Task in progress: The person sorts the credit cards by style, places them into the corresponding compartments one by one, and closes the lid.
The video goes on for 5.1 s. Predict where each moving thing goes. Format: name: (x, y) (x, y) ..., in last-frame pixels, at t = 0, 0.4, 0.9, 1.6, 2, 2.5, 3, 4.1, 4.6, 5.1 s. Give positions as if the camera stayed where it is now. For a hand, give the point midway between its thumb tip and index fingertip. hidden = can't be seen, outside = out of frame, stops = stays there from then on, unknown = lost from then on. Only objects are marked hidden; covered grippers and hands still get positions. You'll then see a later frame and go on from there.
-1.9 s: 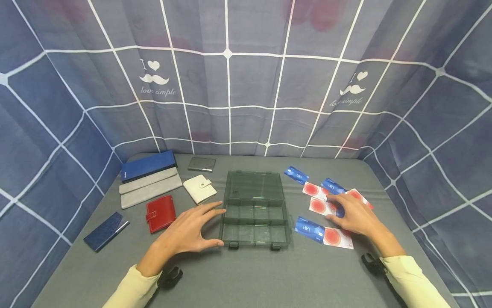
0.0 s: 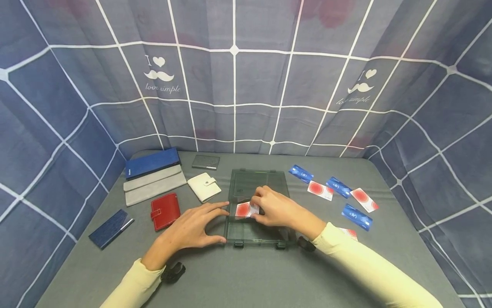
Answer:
red and white card: (321, 190) (321, 190) (321, 190) (321, 190) (321, 190) (320, 190) (321, 190) (300, 192) (274, 203) (256, 208)
right hand: (251, 214) (244, 216) (250, 213) (300, 194) (321, 192) (327, 194) (328, 197) (307, 195) (281, 206) (261, 211)

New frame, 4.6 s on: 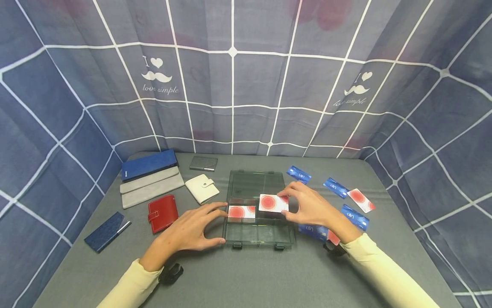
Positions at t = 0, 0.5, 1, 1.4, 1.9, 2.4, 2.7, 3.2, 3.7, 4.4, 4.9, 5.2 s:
red and white card: (274, 204) (255, 209) (242, 210) stops
red and white card: (334, 237) (334, 237) (334, 237) (334, 237) (334, 237) (334, 237) (334, 237) (334, 237) (337, 234) (340, 235) (345, 230) (329, 222)
right hand: (280, 207) (259, 212) (248, 215) (246, 217) (249, 217) (278, 207) (299, 212) (329, 231) (342, 241) (349, 243) (353, 238) (337, 228)

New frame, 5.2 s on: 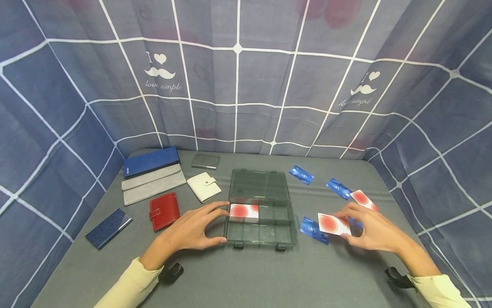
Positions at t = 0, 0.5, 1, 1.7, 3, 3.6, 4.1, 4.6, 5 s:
red and white card: (334, 225) (292, 215) (262, 210) (244, 211) stops
right hand: (340, 230) (295, 217) (266, 211) (250, 214) (293, 198) (351, 194) (363, 204) (367, 206) (368, 207)

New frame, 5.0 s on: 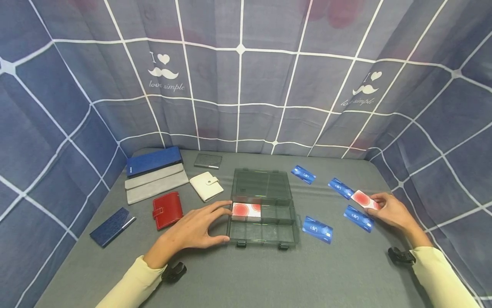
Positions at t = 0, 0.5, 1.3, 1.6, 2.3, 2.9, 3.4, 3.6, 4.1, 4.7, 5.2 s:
red and white card: (365, 201) (349, 196) (294, 197) (275, 200) (253, 205) (246, 208) stops
right hand: (370, 207) (353, 199) (296, 200) (277, 203) (255, 208) (248, 214) (264, 201) (280, 193) (322, 185) (346, 191) (349, 195)

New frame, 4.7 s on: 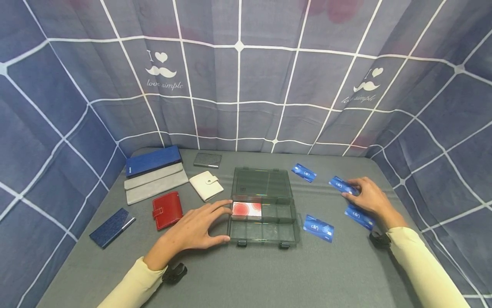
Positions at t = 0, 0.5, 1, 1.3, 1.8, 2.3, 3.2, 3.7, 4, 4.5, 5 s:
blue VIP card: (344, 187) (345, 188) (339, 190) (324, 190) (290, 203) (264, 225) (244, 229) stops
right hand: (347, 189) (350, 193) (344, 193) (329, 193) (295, 206) (268, 228) (247, 237) (268, 225) (293, 221) (317, 231) (324, 234)

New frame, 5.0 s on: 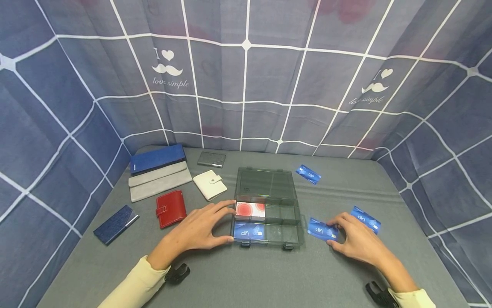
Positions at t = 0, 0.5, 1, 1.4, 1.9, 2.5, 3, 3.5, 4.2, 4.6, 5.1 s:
blue VIP card: (323, 230) (324, 230) (317, 222) (288, 227) (261, 229) (253, 228) (247, 231) stops
right hand: (328, 237) (329, 235) (322, 225) (292, 231) (265, 234) (257, 232) (249, 236) (262, 232) (320, 215) (347, 218) (363, 220)

